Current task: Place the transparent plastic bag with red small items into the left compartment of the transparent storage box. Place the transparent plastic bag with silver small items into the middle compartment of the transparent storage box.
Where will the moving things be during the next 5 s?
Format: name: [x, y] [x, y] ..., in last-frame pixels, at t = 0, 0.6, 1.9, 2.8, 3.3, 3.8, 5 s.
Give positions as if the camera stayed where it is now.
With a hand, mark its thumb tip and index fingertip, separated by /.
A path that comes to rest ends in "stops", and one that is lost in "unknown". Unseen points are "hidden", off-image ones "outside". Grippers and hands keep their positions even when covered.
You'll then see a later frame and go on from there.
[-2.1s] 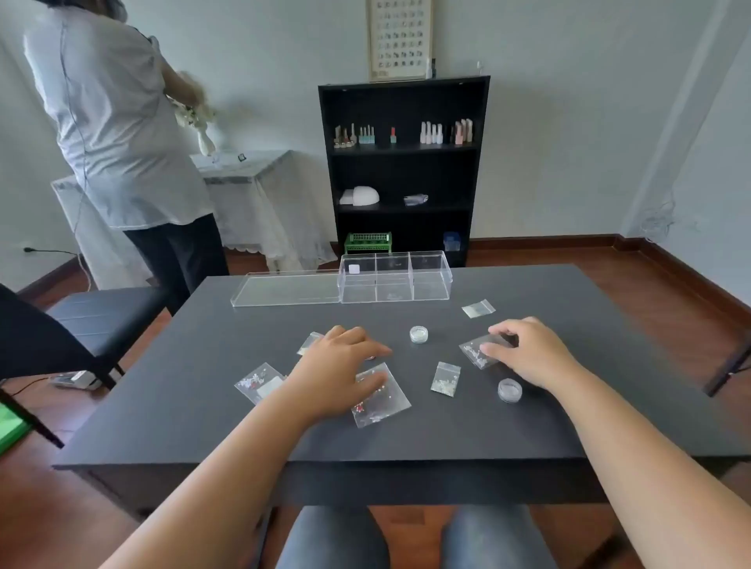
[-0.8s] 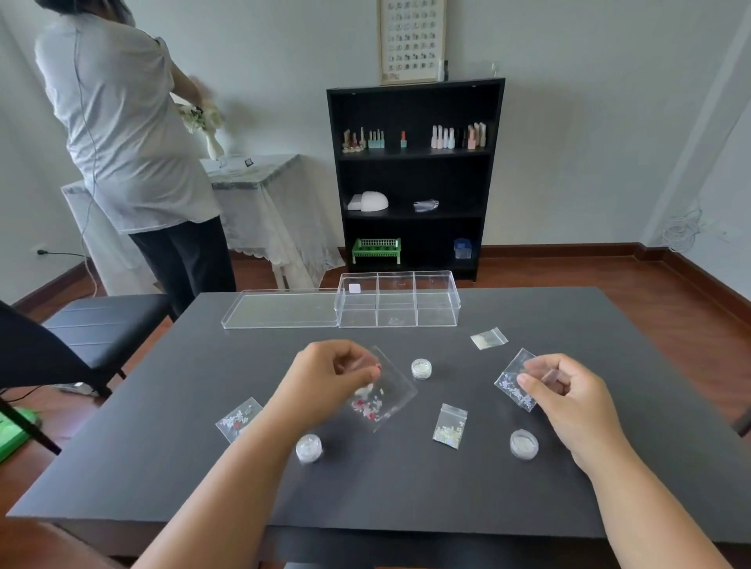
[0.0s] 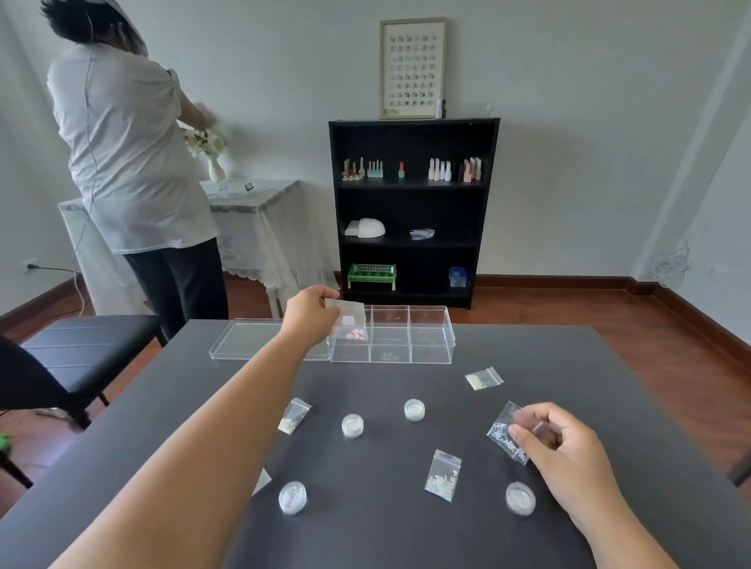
clear bag of red and white bits: [347, 323] [354, 342] [344, 346] [344, 346] [344, 346] [344, 346] hidden
clear bag of silver bits: [515, 432] [514, 433] [366, 308] [353, 327] [352, 339] [352, 339] hidden
clear bag with white label: [261, 480] [261, 480] [207, 494] [210, 450] [251, 398] [332, 308] [358, 341]
left hand: [330, 309]/[336, 297] [349, 319]/[350, 309] [228, 493]/[258, 442] [222, 450]/[196, 455] [237, 400]/[240, 382] [324, 328]/[320, 312] [358, 322]/[360, 329]
right hand: [512, 434]/[516, 423] [511, 434]/[513, 423] [383, 296]/[367, 299] [354, 319]/[350, 309] [357, 308]/[356, 324] [411, 353]/[417, 330] [449, 311]/[446, 290]

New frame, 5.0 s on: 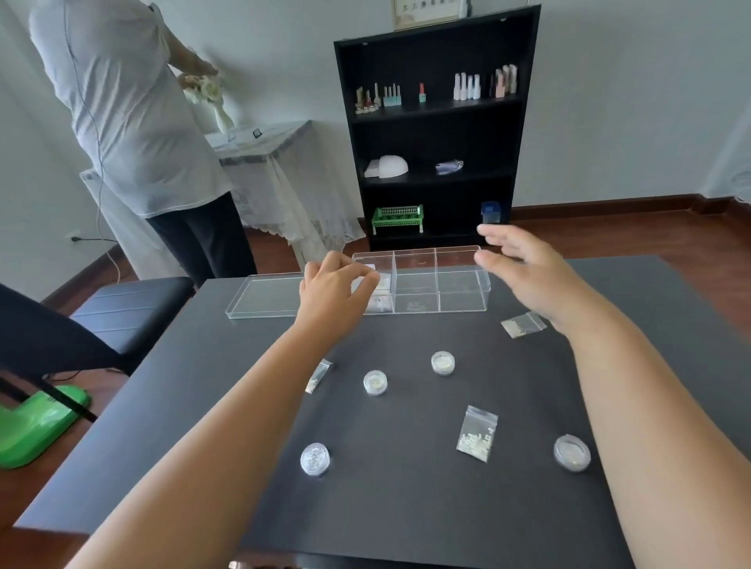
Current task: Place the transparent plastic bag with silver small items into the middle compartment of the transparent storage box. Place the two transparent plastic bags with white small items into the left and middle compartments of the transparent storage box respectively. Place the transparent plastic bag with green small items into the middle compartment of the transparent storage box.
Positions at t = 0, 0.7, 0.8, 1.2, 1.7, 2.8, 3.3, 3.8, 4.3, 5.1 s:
small clear bag of white bits: [318, 375] [312, 371] [312, 371] [309, 370] [340, 349] [408, 295] stops
small clear bag of white bits: [523, 325] [515, 324] [516, 327] [518, 329] [516, 319] [505, 309] [504, 309] [472, 270] [415, 287] [401, 296]
left hand: [374, 271]/[377, 279] [321, 381]/[330, 348] [325, 380]/[330, 350] [316, 381]/[320, 346] [347, 338]/[346, 310] [414, 280]/[418, 280] [409, 284]/[422, 278] [361, 307]/[362, 278] [359, 324]/[357, 283] [356, 322]/[355, 283]
right hand: [478, 251]/[474, 225] [525, 328]/[527, 324] [529, 325]/[527, 325] [531, 324]/[530, 326] [526, 318]/[529, 305] [517, 309]/[526, 314] [517, 310]/[525, 314] [490, 266]/[486, 259] [419, 266]/[417, 279] [445, 314]/[437, 315]

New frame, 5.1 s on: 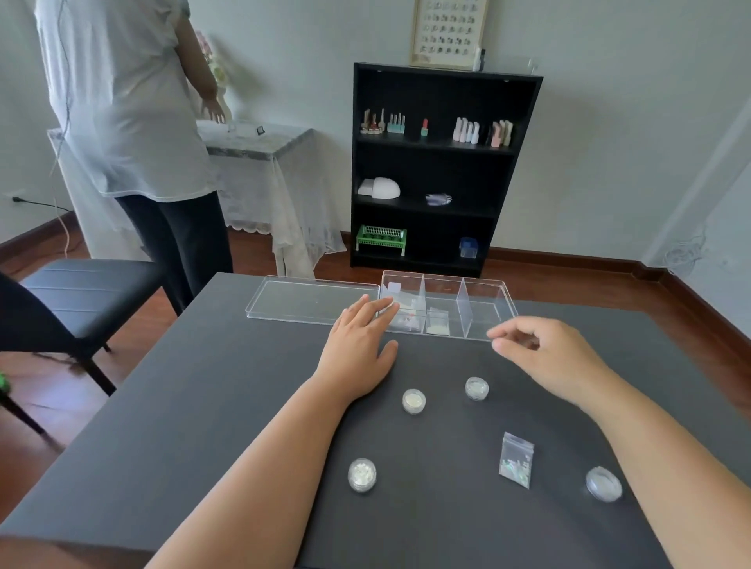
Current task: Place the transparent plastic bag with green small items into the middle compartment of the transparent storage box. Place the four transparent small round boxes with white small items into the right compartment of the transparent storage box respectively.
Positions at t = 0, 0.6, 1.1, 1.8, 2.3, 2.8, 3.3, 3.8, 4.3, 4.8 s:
small clear bag of pale green bits: [516, 460] [512, 447] [453, 286] [452, 320] [440, 323] stops
small round clear jar of white bits: [413, 401] [413, 401] [413, 401] [413, 401] [413, 401] [421, 401] [501, 289] [473, 316] [468, 330] [468, 330]
small round clear jar of white bits: [476, 388] [476, 388] [476, 388] [476, 388] [476, 388] [496, 382] [522, 376] [528, 377] [528, 377] [535, 317]
left hand: [393, 338]/[394, 299] [395, 344]/[398, 305] [399, 343]/[404, 302] [399, 341]/[404, 301] [422, 375]/[431, 358] [428, 416]/[443, 404] [516, 293]/[519, 285] [488, 306]/[483, 312] [497, 299]/[466, 320] [416, 315]/[415, 296]
right hand: [492, 342]/[486, 342] [512, 434]/[513, 438] [463, 271]/[453, 274] [451, 306]/[461, 309] [491, 366]/[483, 352] [494, 394]/[482, 379] [518, 385]/[511, 372] [523, 382]/[517, 368] [522, 380]/[518, 367] [531, 322]/[520, 303]

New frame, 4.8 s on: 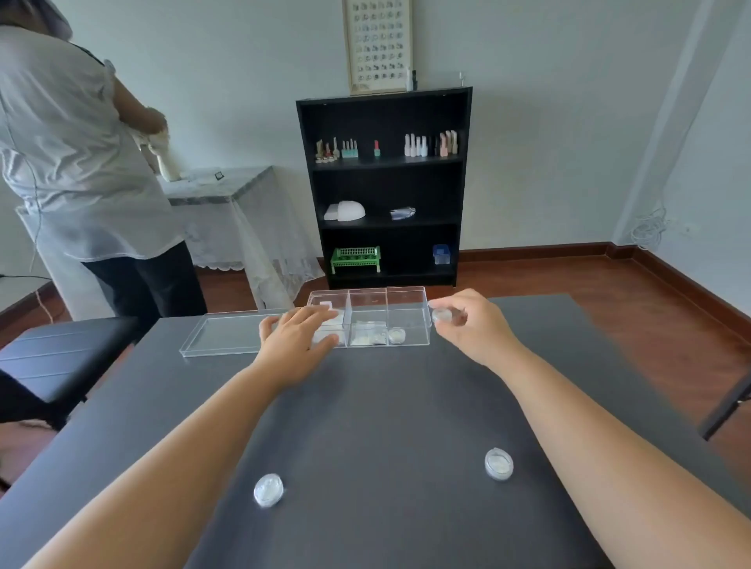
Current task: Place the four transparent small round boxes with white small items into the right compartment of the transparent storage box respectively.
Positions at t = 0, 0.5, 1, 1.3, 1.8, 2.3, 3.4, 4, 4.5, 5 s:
small round clear jar of white bits: [442, 316] [410, 325] [410, 336] stops
small round clear jar of white bits: [269, 490] [269, 490] [269, 490] [269, 490] [269, 490] [271, 486] [389, 302] [392, 317] [392, 321] [392, 326]
small round clear jar of white bits: [499, 463] [499, 463] [499, 463] [499, 463] [499, 463] [490, 451] [432, 377] stops
left hand: [334, 331]/[336, 312] [322, 354]/[318, 317] [323, 355]/[317, 317] [309, 357]/[307, 323] [266, 495]/[277, 454] [272, 509]/[278, 475] [395, 309]/[397, 295] [393, 314]/[406, 318] [379, 303]/[402, 317] [386, 295]/[397, 301]
right hand: [437, 321]/[427, 304] [411, 326]/[408, 324] [389, 302]/[402, 333] [411, 310]/[413, 324] [492, 488]/[480, 435] [481, 469]/[478, 451] [423, 385]/[423, 377] [423, 384]/[426, 370] stops

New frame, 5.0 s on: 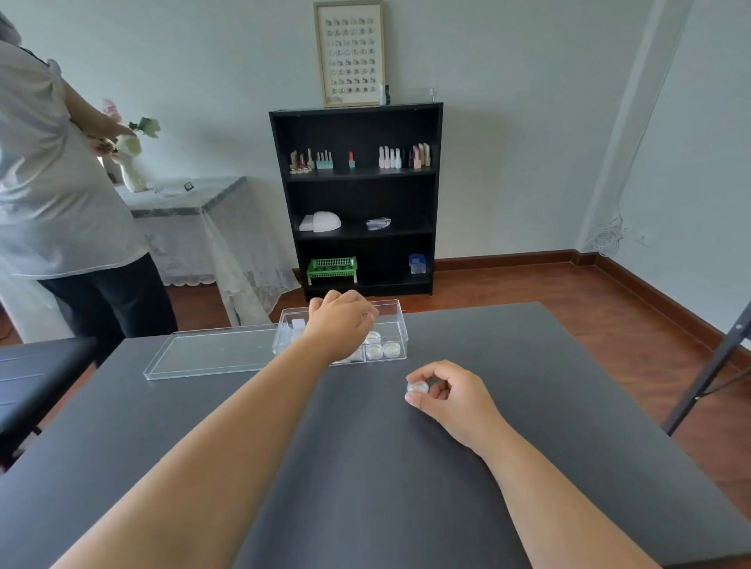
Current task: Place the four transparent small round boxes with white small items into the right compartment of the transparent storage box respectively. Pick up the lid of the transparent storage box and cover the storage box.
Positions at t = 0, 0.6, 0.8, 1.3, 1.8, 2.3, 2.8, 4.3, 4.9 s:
small round clear jar of white bits: [417, 388] [392, 318] [389, 324] [392, 336] stops
clear rectangular storage box lid: [212, 352] [212, 352] [212, 352] [212, 352] [211, 358] [194, 416] [282, 405] [344, 349] [342, 319]
left hand: [367, 309]/[377, 315] [291, 376]/[283, 344] [292, 380]/[284, 344] [293, 377]/[283, 340] [204, 390]/[205, 370] [158, 441]/[171, 442] [225, 400]/[231, 397] [319, 391]/[261, 315] [316, 347]/[269, 302]
right hand: [409, 396]/[410, 384] [387, 320]/[378, 309] [379, 330]/[379, 319] [388, 325]/[384, 336] [406, 335]/[393, 334] [325, 419]/[304, 393] [334, 406]/[328, 406] [415, 346]/[420, 339] [384, 340]/[412, 304]

